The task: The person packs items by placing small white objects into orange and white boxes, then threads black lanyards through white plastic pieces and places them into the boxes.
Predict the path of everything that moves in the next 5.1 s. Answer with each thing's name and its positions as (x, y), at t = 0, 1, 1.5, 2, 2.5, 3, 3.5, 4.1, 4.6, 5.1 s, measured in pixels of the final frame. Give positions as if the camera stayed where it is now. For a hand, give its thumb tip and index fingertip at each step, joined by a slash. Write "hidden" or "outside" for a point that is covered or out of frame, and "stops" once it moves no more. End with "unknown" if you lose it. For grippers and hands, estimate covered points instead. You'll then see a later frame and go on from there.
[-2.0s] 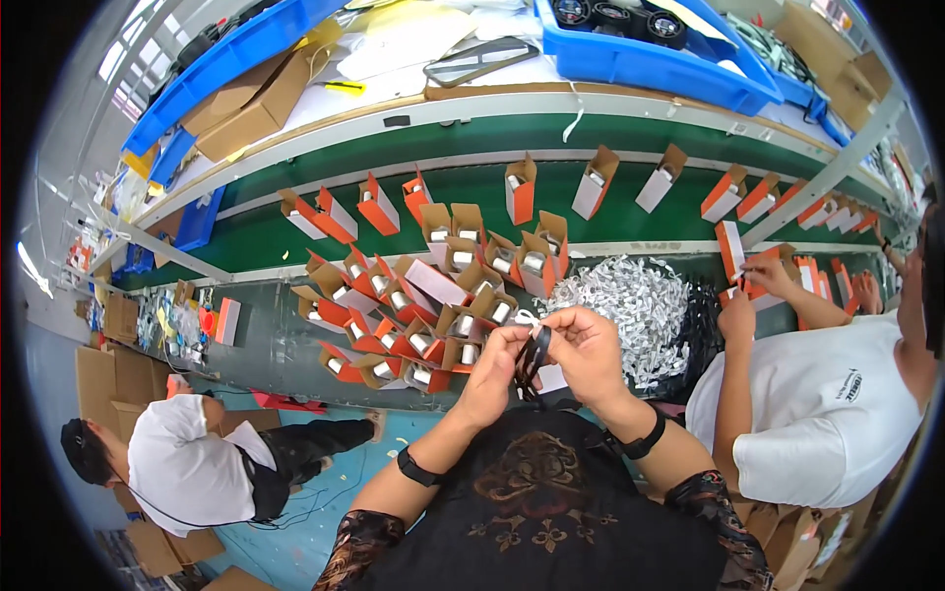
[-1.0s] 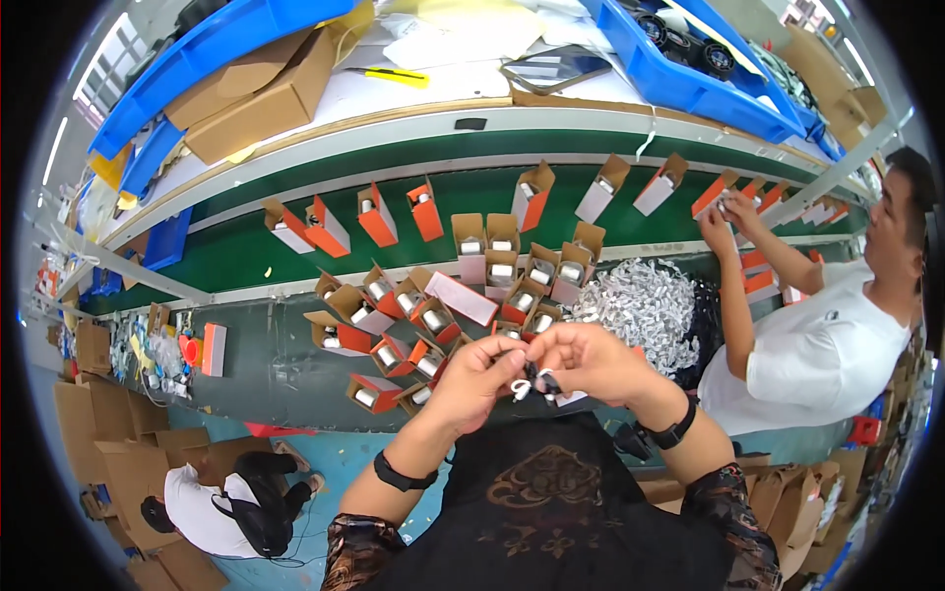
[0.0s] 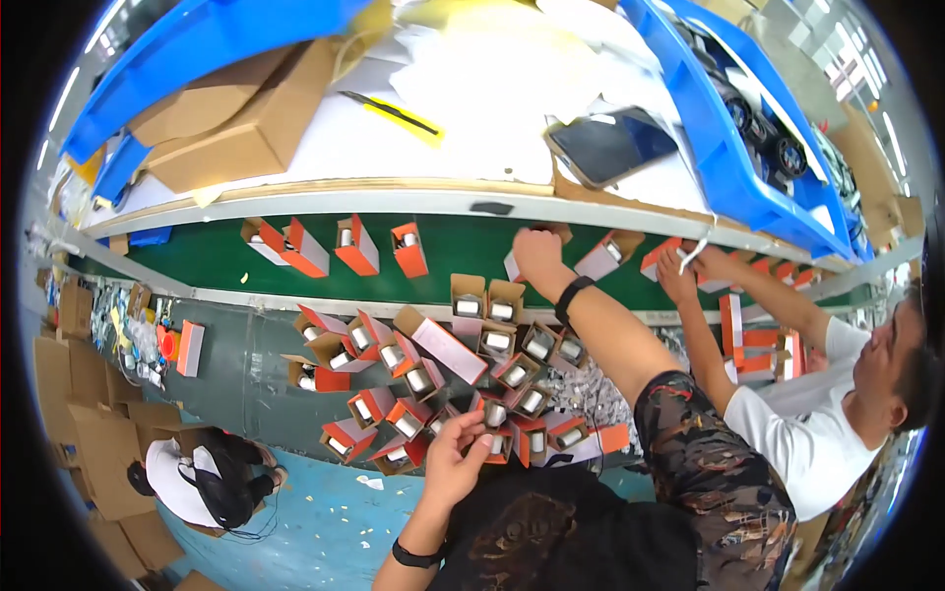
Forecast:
black lanyard: hidden hidden hidden hidden hidden hidden hidden (695, 443) (567, 448) (560, 441)
left hand: (488, 440)/(481, 416) (445, 451)/(442, 436) (509, 453)/(506, 434) (535, 479)/(536, 458) (536, 484)/(537, 462) (549, 471)/(549, 449) (640, 459)/(655, 420) (661, 434)/(658, 445) (556, 448)/(544, 465) (540, 455)/(534, 461)
right hand: (522, 249)/(526, 244) (501, 251)/(500, 247) (620, 414)/(622, 406) (654, 439)/(666, 440) (661, 431)/(659, 435) (681, 409)/(680, 411) (772, 408)/(771, 403) (753, 401)/(756, 394) (626, 421)/(623, 418) (596, 410)/(599, 398)

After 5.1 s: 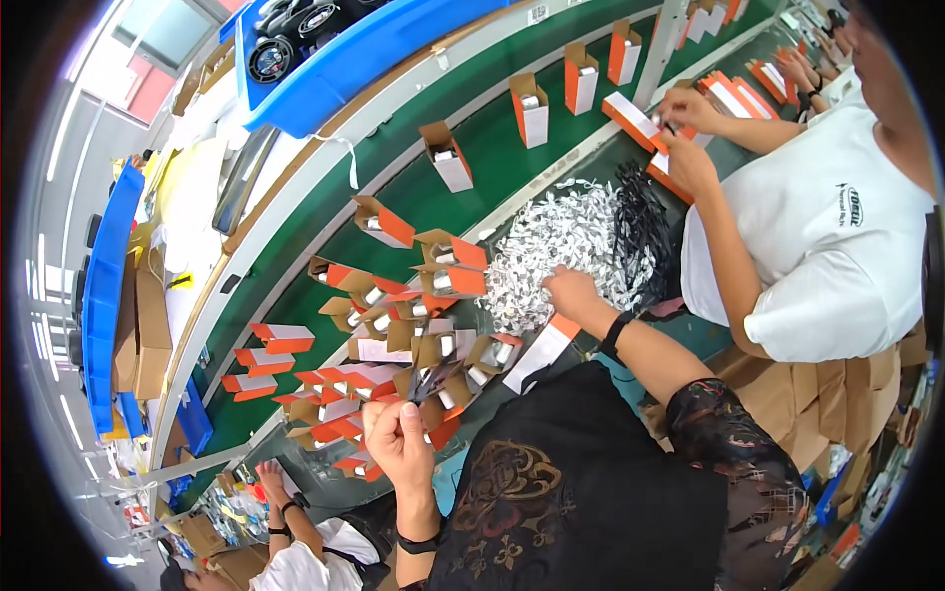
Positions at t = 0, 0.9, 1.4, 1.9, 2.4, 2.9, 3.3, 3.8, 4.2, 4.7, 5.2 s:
black lanyard: (430, 381) (475, 371) (430, 383) (440, 381) (447, 385) (432, 378) (451, 410) (386, 418) (344, 367) (349, 380) hidden
small white plastic piece: hidden (518, 305) (419, 375) (433, 378) (446, 380) (408, 367) (467, 423) (368, 431) (329, 378) (344, 385) hidden
left hand: (409, 405)/(416, 411) (453, 380)/(450, 387) (420, 378)/(435, 377) (440, 390)/(426, 393) (445, 396)/(433, 395) (484, 409)/(407, 337) (444, 415)/(461, 416) (369, 411)/(388, 412) (358, 395)/(348, 388) (368, 390)/(359, 379) (370, 429)/(366, 421)
right hand: (554, 302)/(550, 289) (513, 310)/(519, 288) (436, 389)/(424, 366) (442, 381)/(430, 371) (454, 387)/(426, 376) (436, 377)/(426, 371) (483, 409)/(471, 407) (380, 425)/(375, 419) (359, 371)/(348, 362) (347, 375)/(347, 370) (329, 246)/(327, 237)

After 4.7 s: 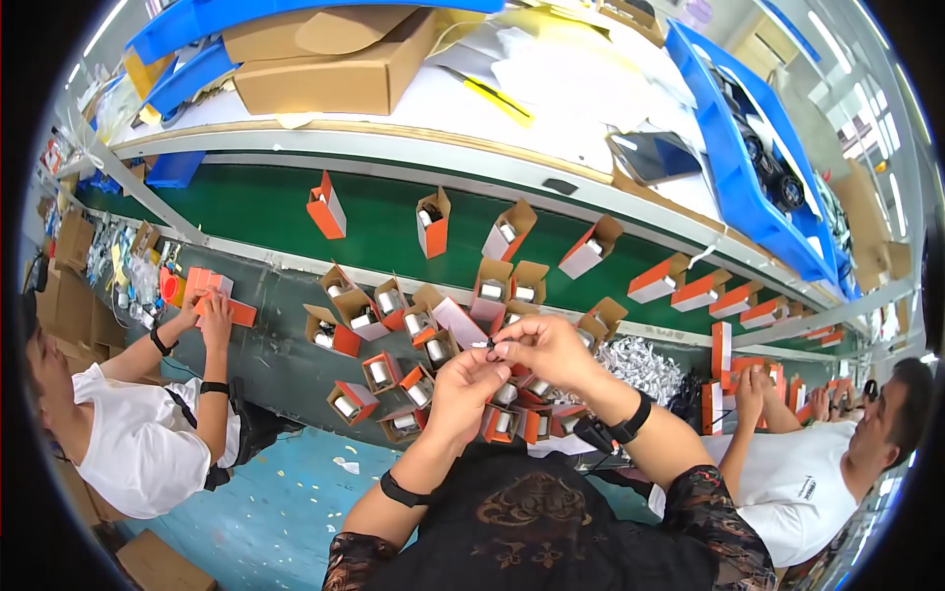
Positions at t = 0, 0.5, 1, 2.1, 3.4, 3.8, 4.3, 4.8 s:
black lanyard: hidden hidden hidden hidden (657, 504) (599, 467) (545, 501) (565, 478)
left hand: (502, 371)/(502, 356) (443, 396)/(441, 385) (382, 401)/(379, 395) (433, 414)/(434, 410) (635, 504)/(658, 470) (563, 452)/(562, 461) (548, 459)/(549, 469) (571, 475)/(573, 464)
right hand: (501, 345)/(497, 339) (513, 214)/(518, 207) (484, 245)/(483, 241) (603, 415)/(604, 412) (685, 521)/(688, 508) (634, 474)/(632, 473) (605, 397)/(602, 393) (629, 405)/(626, 394)

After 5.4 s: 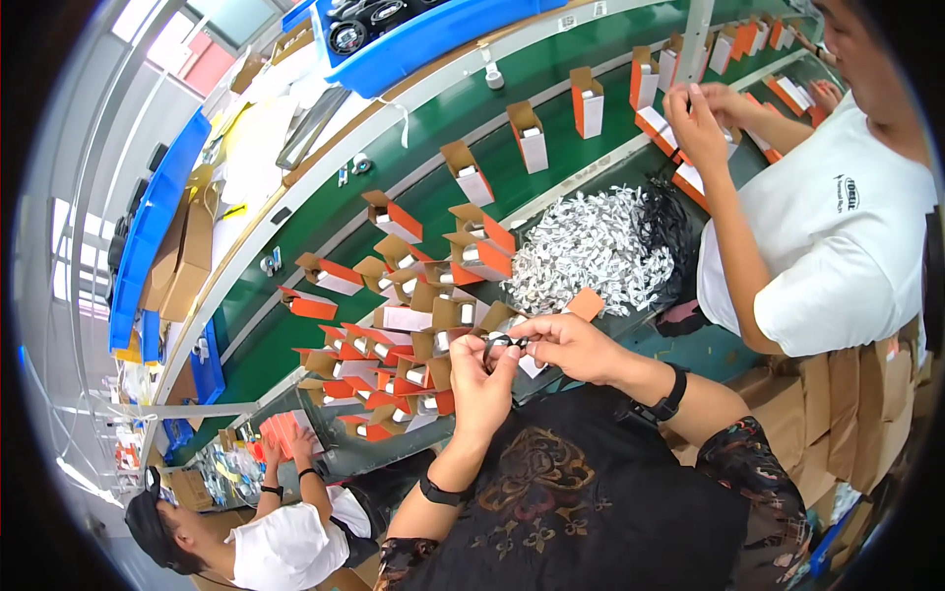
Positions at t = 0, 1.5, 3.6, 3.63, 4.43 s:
black lanyard: (499, 349) (466, 348) (512, 145) (504, 162) hidden
left hand: (510, 349)/(487, 345) (473, 351)/(473, 338) (415, 385)/(415, 383) (415, 388)/(415, 386) (437, 415)/(432, 408)
right hand: (525, 348)/(506, 337) (491, 346)/(484, 344) (510, 141)/(511, 135) (508, 158)/(508, 152) (493, 232)/(492, 231)

